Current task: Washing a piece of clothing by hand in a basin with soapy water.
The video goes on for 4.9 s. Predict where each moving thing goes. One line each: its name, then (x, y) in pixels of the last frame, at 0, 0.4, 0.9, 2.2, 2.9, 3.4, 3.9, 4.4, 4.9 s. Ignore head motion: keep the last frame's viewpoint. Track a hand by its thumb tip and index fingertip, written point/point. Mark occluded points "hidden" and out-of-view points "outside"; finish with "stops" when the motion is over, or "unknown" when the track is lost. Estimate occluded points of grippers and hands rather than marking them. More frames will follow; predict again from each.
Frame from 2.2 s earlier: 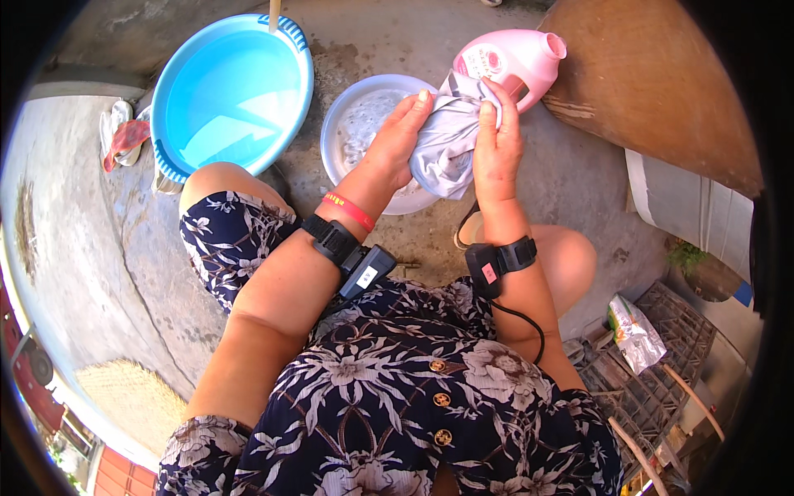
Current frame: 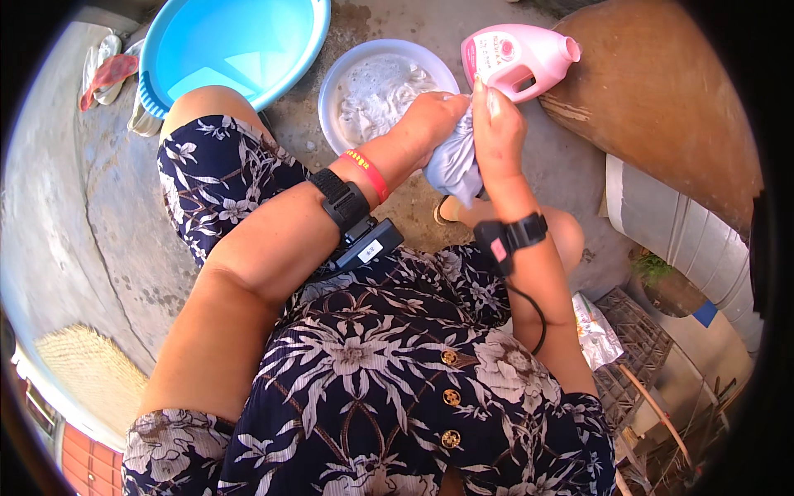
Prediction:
light lavender-gray garment: (455, 159) (437, 164) (449, 164) (435, 156) (422, 158) (430, 169) (434, 166) (422, 167) (444, 158)
left hand: (465, 97)/(470, 109) (465, 94)/(470, 104) (462, 97)/(469, 111) (482, 96)/(479, 103) (449, 90)/(455, 102) (450, 112)/(451, 118) (454, 108)/(455, 121) (451, 111)/(448, 110) (455, 102)/(462, 111)
right hand: (462, 93)/(472, 108) (451, 107)/(461, 122) (452, 114)/(458, 122) (478, 113)/(483, 128) (437, 110)/(443, 111) (430, 121)/(434, 120) (455, 99)/(457, 105) (437, 113)/(444, 119) (456, 96)/(461, 105)

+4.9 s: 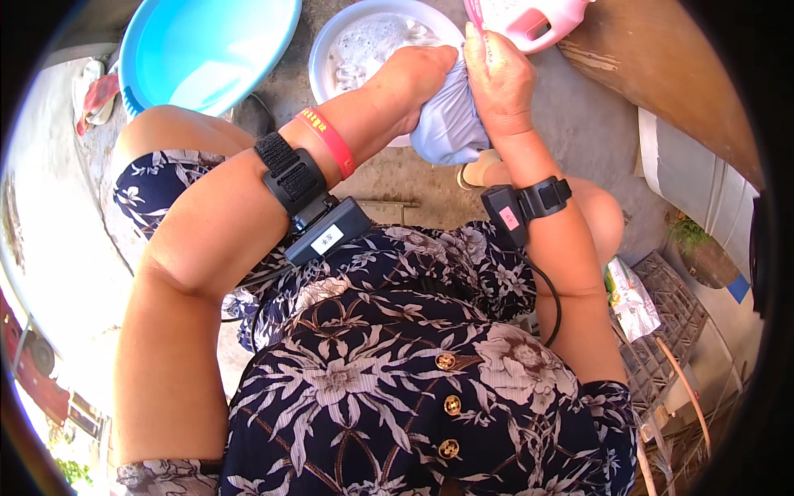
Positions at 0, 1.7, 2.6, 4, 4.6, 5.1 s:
light lavender-gray garment: (450, 118) (449, 124) (453, 39) (473, 42) (445, 99) (442, 101)
left hand: (456, 51)/(468, 62) (466, 58)/(477, 69) outside outside/(481, 2) (434, 20)/(455, 34) (443, 28)/(460, 41)
right hand: (451, 42)/(460, 53) (440, 54)/(454, 64) (478, 51)/(462, 25) (526, 36)/(531, 3) (422, 61)/(441, 57) (445, 42)/(464, 41)

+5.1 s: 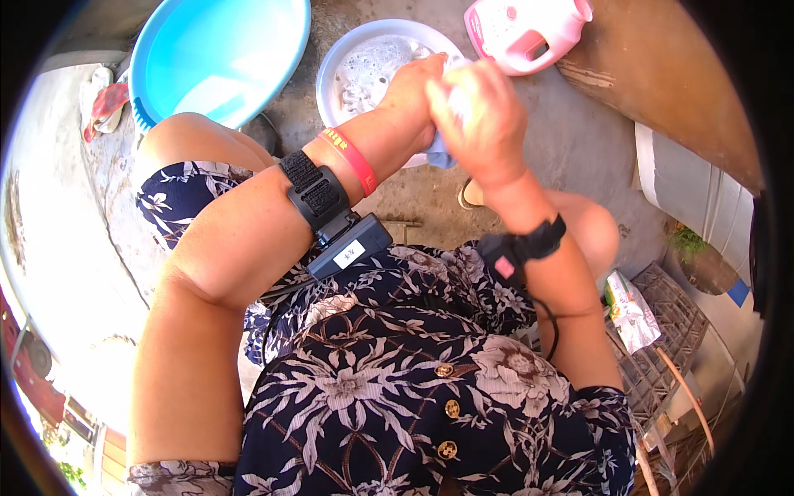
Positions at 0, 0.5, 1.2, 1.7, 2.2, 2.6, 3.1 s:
light lavender-gray garment: (444, 124) (456, 131) (451, 123) (439, 114) (431, 109) (429, 89) (449, 119)
right hand: (446, 66)/(465, 65) (447, 75)/(463, 78) (462, 58)/(476, 57) (432, 84)/(444, 74) (441, 74)/(454, 67) (426, 87)/(433, 77) (455, 59)/(464, 59)

